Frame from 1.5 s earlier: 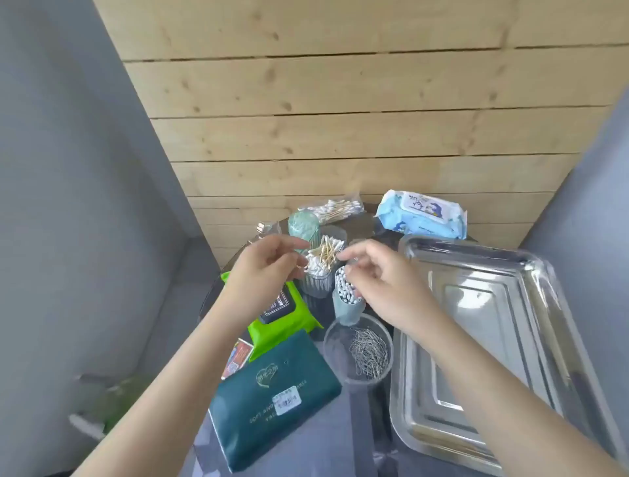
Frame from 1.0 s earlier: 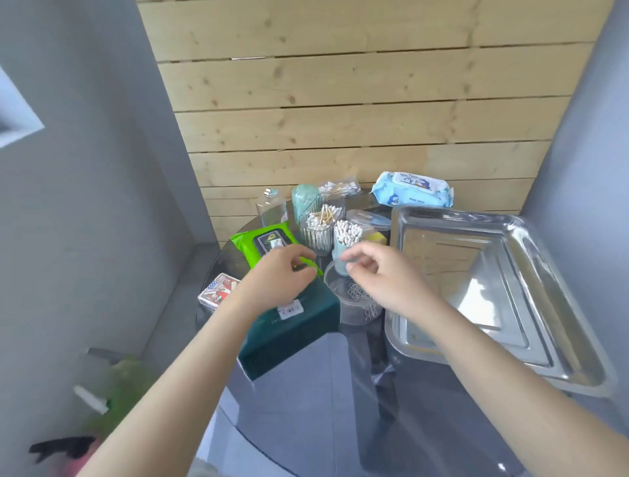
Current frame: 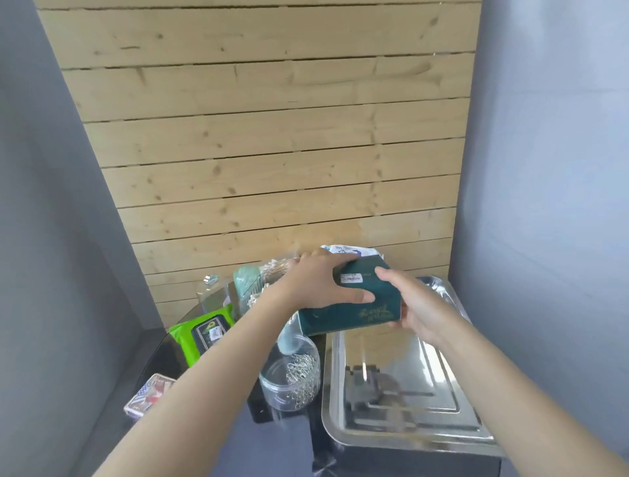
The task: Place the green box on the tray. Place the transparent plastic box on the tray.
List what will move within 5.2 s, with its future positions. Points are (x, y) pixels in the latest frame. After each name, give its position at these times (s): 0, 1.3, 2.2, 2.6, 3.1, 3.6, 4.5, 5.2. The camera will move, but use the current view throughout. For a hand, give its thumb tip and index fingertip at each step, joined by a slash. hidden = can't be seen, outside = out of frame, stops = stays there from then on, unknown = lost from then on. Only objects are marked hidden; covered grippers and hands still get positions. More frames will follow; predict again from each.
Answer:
dark green box: (349, 296) (377, 289) stops
round clear plastic jar of paper clips: (290, 375) (290, 375) (290, 375) (290, 375) (294, 356) (285, 346) (297, 345) (306, 349)
round translucent jar lid: hidden (311, 296) (301, 314) (288, 359) (278, 334) (265, 326) (272, 328) (288, 329)
left hand: (374, 296)/(359, 254) (331, 297)/(312, 301) (315, 338)/(318, 288) (312, 381)/(297, 325) (302, 353)/(286, 301) (292, 339)/(267, 290) (293, 340)/(281, 286) (312, 340)/(300, 289)
right hand: (375, 270)/(368, 276) (352, 287)/(348, 280) (334, 296)/(321, 305) (317, 344)/(310, 339) (311, 332)/(299, 329) (296, 315)/(268, 321) (305, 307)/(270, 330) (315, 307)/(280, 331)

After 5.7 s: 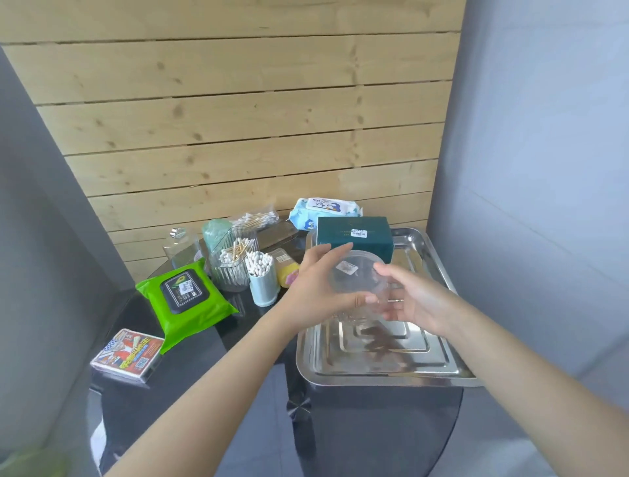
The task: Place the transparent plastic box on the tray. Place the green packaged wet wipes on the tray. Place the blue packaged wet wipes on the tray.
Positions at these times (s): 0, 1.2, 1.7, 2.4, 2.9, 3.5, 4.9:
round clear plastic jar of paper clips: (359, 290) (347, 281) stops
green wet wipes pack: (186, 300) (186, 300) (190, 296) (199, 305) (320, 305) (429, 276) (412, 267)
blue wet wipes pack: (325, 211) (325, 211) (325, 211) (325, 211) (325, 211) (325, 211) (340, 210)
left hand: (373, 297)/(354, 242) (234, 286)/(243, 281) (200, 295)/(168, 287) (195, 289)/(148, 279) (325, 298)/(286, 266) (398, 247)/(403, 257) (329, 198)/(322, 200)
right hand: (368, 268)/(362, 279) (279, 283)/(279, 281) (223, 307)/(226, 293) (222, 290)/(216, 316) (318, 290)/(316, 293) (430, 263)/(428, 260) (362, 194)/(361, 194)

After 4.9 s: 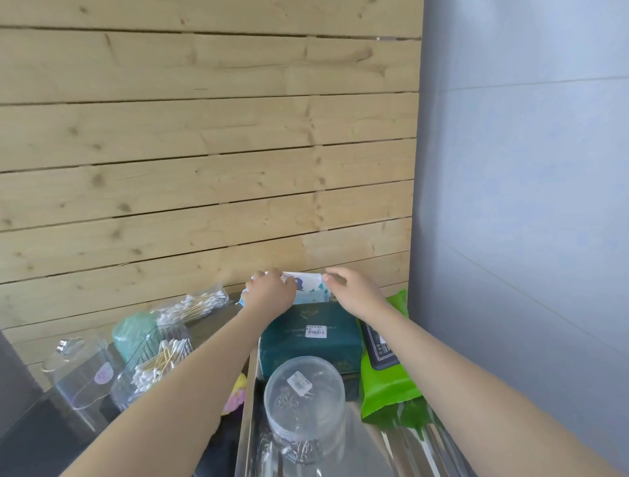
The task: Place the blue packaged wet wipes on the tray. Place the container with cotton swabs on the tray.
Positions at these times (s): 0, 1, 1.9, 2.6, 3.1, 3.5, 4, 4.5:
blue wet wipes pack: (301, 289) (329, 257) (390, 327) stops
light blue cotton swab holder: (186, 407) (186, 407) (186, 407) (186, 407) (186, 407) (188, 411) (171, 439) (166, 434)
left hand: (286, 278)/(278, 277) (318, 231)/(305, 222) (386, 290)/(384, 271) (335, 339)/(346, 332) (186, 426)/(179, 375) (185, 421)/(187, 380) (145, 443)/(154, 408) (117, 401)/(126, 370)
right hand: (324, 273)/(325, 269) (332, 246)/(355, 244) (405, 318)/(403, 295) (363, 354)/(351, 322) (254, 422)/(243, 398) (239, 405)/(225, 393) (178, 446)/(194, 379) (122, 467)/(182, 385)

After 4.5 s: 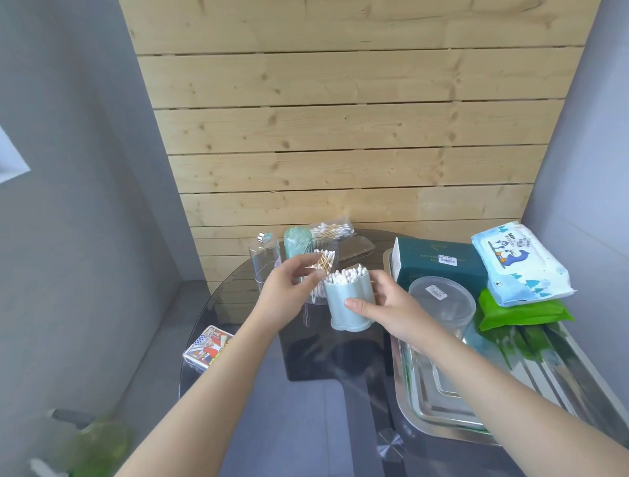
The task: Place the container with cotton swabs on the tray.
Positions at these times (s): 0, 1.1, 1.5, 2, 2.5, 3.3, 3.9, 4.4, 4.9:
light blue cotton swab holder: (350, 299) (352, 299) (363, 311) (371, 313) (371, 313) (498, 346) (473, 310) (439, 289) (443, 285)
clear swab holder cover with knob: (265, 256) (279, 239) (320, 270) (329, 273) (360, 296) (498, 335) (484, 302) (449, 288) (455, 285)
left hand: (322, 270)/(324, 253) (295, 231)/(276, 212) (299, 247)/(287, 244) (308, 250)/(297, 236) (348, 272)/(341, 253) (449, 327)/(443, 302) (467, 315)/(456, 282) (442, 298)/(432, 263) (403, 272)/(399, 265)
right hand: (342, 303)/(354, 273) (341, 303)/(354, 275) (357, 315)/(358, 280) (360, 315)/(362, 281) (371, 314)/(362, 277) (483, 359)/(498, 320) (470, 297)/(447, 295) (463, 284)/(462, 317) (448, 290)/(458, 305)

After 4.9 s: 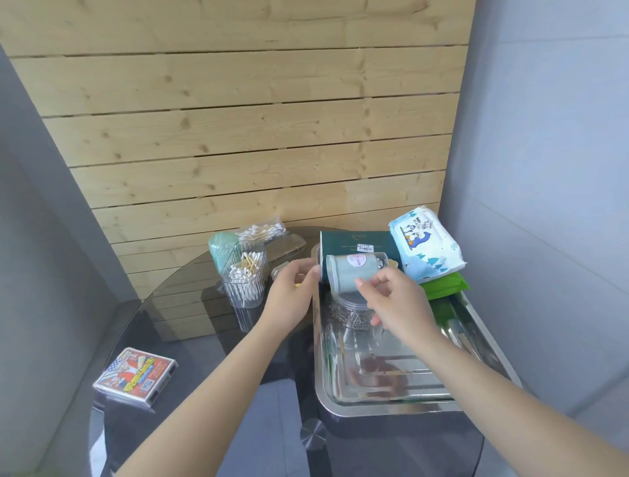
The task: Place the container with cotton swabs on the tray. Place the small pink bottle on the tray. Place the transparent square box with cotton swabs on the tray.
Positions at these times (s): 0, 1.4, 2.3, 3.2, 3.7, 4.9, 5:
small pink bottle with yellow cap: (282, 273) (344, 316) (446, 301) (440, 317) (415, 307) stops
clear square box of cotton swabs: (246, 278) (246, 278) (246, 278) (246, 278) (246, 278) (292, 226) (311, 222)
left hand: (319, 265)/(318, 259) (332, 296)/(337, 293) (439, 306)/(430, 278) (406, 298)/(420, 314) (263, 285)/(276, 277) (228, 204)/(248, 210) (250, 221)/(263, 228)
right hand: (357, 277)/(368, 290) (347, 327)/(343, 296) (440, 305)/(442, 280) (415, 305)/(415, 288) (296, 285)/(292, 275) (295, 215)/(281, 218) (314, 211)/(305, 212)

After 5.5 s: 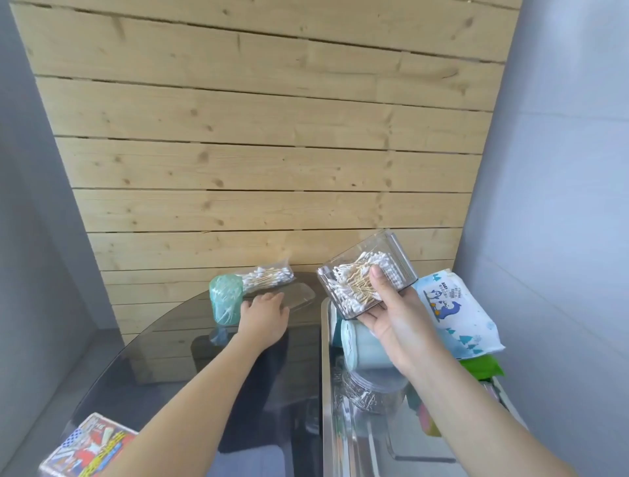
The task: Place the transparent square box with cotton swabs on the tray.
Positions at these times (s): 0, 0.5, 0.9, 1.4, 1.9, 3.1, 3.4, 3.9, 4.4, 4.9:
clear square box of cotton swabs: (366, 274) (365, 281) (339, 326) (327, 369) (332, 370) (340, 411) (386, 449) (407, 441) (410, 450) (406, 455)
flat clear rectangular lid: (293, 296) (287, 294) (288, 278) (300, 318) (302, 332) (307, 378) (364, 395) (407, 418) (410, 424) (408, 428)
left hand: (287, 303)/(281, 288) (294, 304)/(280, 289) (292, 296)/(288, 273) (315, 338)/(311, 299) (314, 351)/(314, 301) (351, 407)/(322, 309) (382, 457)/(396, 353) (398, 461)/(417, 406) (365, 428)/(367, 391) (172, 452)/(165, 398)
right hand: (370, 267)/(368, 267) (372, 275)/(369, 273) (347, 323)/(336, 304) (336, 361)/(324, 341) (340, 362)/(336, 338) (339, 395)/(324, 363) (424, 388)/(383, 373) (452, 469)/(425, 399) (408, 414)/(407, 368) (251, 459)/(244, 442)

